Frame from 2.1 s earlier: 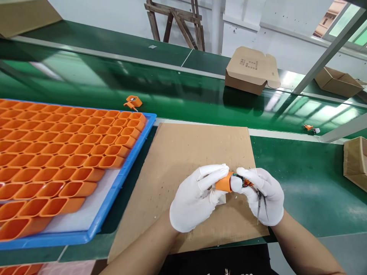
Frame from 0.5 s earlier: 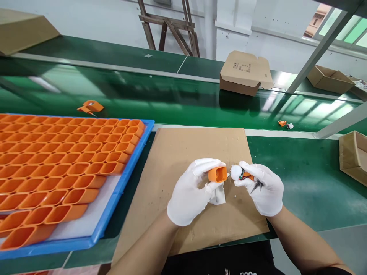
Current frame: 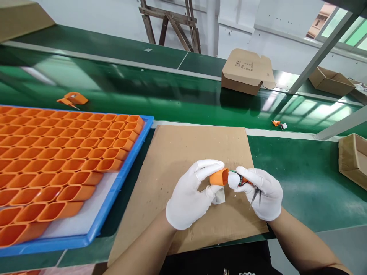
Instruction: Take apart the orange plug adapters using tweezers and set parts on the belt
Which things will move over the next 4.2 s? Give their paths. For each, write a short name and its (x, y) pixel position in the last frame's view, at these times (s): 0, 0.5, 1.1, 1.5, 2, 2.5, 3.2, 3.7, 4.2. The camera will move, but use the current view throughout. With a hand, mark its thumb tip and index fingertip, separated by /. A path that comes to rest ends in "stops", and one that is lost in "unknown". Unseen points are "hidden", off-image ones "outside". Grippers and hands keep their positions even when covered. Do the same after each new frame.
orange plastic adapter shell: (219, 178) (220, 182) (220, 183) (220, 182) (222, 182) (221, 181) (218, 180) (216, 171) (218, 178)
orange plug cap with wired circuit board: (239, 180) (236, 183) (233, 183) (233, 182) (237, 180) (237, 178) (234, 180) (237, 176) (235, 190)
metal tweezers: (256, 196) (251, 203) (240, 205) (246, 204) (243, 195) (245, 199) (248, 202) (254, 194) (248, 203)
left hand: (216, 181)/(224, 167) (214, 186)/(227, 171) (221, 187)/(231, 171) (222, 188)/(230, 172) (223, 185)/(231, 171) (223, 184)/(231, 172) (221, 179)/(226, 167) (232, 174)/(224, 167) (232, 183)/(226, 169)
right hand: (237, 186)/(240, 169) (235, 183)/(231, 168) (239, 182)/(230, 171) (235, 187)/(228, 171) (235, 182)/(230, 170) (236, 181)/(226, 170) (235, 181)/(233, 181) (237, 178)/(237, 176) (232, 183)/(224, 172)

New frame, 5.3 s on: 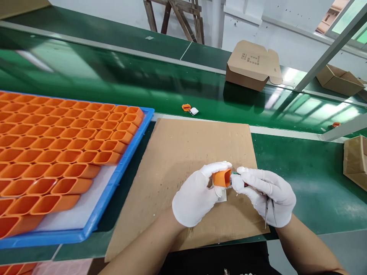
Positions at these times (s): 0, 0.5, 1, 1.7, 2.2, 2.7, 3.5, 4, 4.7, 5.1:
orange plastic adapter shell: hidden (222, 180) (224, 180) (224, 185) (229, 183) (229, 185) (228, 184) (230, 187) (223, 175) (222, 169)
orange plug cap with wired circuit board: (241, 183) (236, 181) (241, 181) (238, 188) (243, 186) (240, 185) (243, 194) (243, 199) (237, 178) (244, 177)
metal tweezers: (269, 208) (261, 211) (244, 209) (262, 181) (253, 195) (245, 204) (258, 179) (258, 182) (244, 196) (261, 186)
right hand: (242, 190)/(244, 174) (242, 187)/(237, 171) (242, 183)/(226, 176) (235, 187)/(224, 177) (238, 181)/(232, 188) (242, 182)/(237, 182) (232, 193)/(226, 181) (234, 189)/(231, 190) (240, 179)/(234, 182) (242, 178)/(245, 187)

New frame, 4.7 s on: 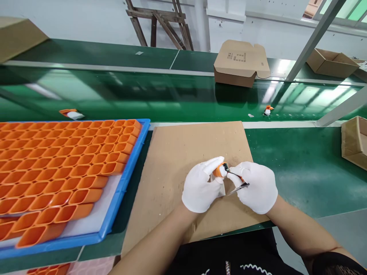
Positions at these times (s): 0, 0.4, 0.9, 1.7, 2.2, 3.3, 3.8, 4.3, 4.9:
orange plastic adapter shell: (218, 171) (213, 165) (213, 168) (215, 174) (217, 175) (220, 175) (219, 175) (223, 182) (223, 181)
orange plug cap with wired circuit board: (231, 173) (236, 170) (228, 172) (238, 171) (232, 175) (234, 174) (233, 182) (237, 190) (233, 181)
metal tweezers: (239, 188) (252, 176) (242, 195) (260, 180) (256, 191) (238, 201) (252, 170) (253, 174) (235, 190)
left hand: (216, 174)/(221, 161) (227, 170)/(225, 163) (227, 176)/(223, 163) (219, 177)/(220, 162) (220, 184)/(222, 162) (227, 180)/(224, 164) (228, 180)/(228, 165) (236, 188)/(235, 172) (234, 185)/(235, 168)
right hand: (233, 173)/(229, 176) (234, 171)/(238, 179) (229, 177)/(217, 164) (238, 174)/(237, 159) (234, 181)/(231, 165) (238, 179)/(222, 166) (226, 176)/(219, 165) (226, 181)/(229, 187) (217, 179)/(223, 185)

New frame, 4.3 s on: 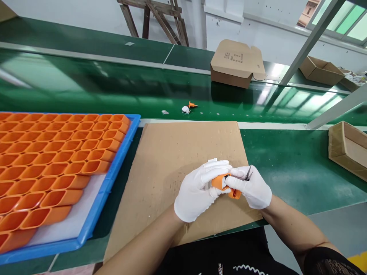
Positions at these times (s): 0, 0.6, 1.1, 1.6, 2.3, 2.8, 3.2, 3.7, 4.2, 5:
orange plastic adapter shell: (218, 182) (214, 183) (211, 165) (214, 182) (215, 185) (204, 168) (198, 166) (207, 168) (198, 159) (202, 164)
orange plug cap with wired circuit board: (232, 190) (227, 181) (224, 175) (213, 201) (214, 204) (219, 170) (215, 171) (222, 171) (212, 158) (215, 161)
metal tweezers: (248, 173) (230, 190) (258, 168) (262, 178) (263, 189) (260, 157) (253, 157) (250, 174) (232, 166) (223, 166)
left hand: (231, 188)/(231, 172) (229, 185)/(230, 168) (214, 171)/(215, 155) (219, 191)/(230, 181) (218, 196)/(224, 192) (216, 176)/(209, 159) (212, 172)/(201, 156) (212, 170)/(211, 161) (202, 161)/(199, 152) (204, 163)/(206, 157)
right hand: (222, 180)/(224, 187) (212, 179)/(218, 185) (251, 153)/(229, 159) (241, 182)/(239, 179) (234, 191)/(229, 192) (252, 153)/(250, 150) (243, 152)/(241, 149) (229, 172)/(226, 170) (229, 170)/(226, 153) (232, 166)/(225, 165)

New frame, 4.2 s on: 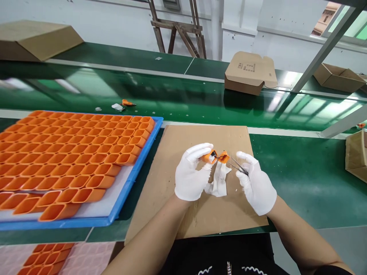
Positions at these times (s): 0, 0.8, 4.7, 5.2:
orange plastic adapter shell: (209, 157) (211, 162) (194, 108) (194, 108)
orange plug cap with wired circuit board: (222, 157) (223, 161) (200, 105) (200, 105)
metal tweezers: (240, 167) (231, 167) (241, 147) (246, 147)
left hand: (212, 161)/(210, 152) (214, 163)/(216, 157) unknown
right hand: (237, 170)/(235, 155) (240, 167)/(233, 166) (233, 146)/(233, 156) (237, 146)/(234, 150)

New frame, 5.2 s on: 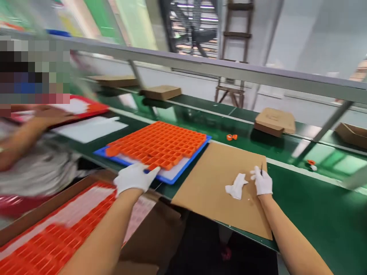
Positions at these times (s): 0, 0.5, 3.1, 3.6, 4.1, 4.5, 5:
metal tweezers: (261, 170) (260, 169) (249, 171) (248, 181) (260, 178) (269, 175) (261, 180)
orange plastic adapter shell: hidden (161, 168) hidden hidden hidden (242, 176) (243, 173)
orange plug cap with wired circuit board: (311, 165) (311, 165) hidden hidden (243, 186) (252, 189) (248, 196)
left hand: (160, 164)/(152, 163) (167, 172)/(162, 169) unknown
right hand: (254, 167)/(251, 171) (253, 166)/(250, 174) (240, 181)/(243, 170) (237, 183)/(240, 174) (247, 175)/(248, 173) (253, 170)/(251, 171) (246, 179)/(254, 169)

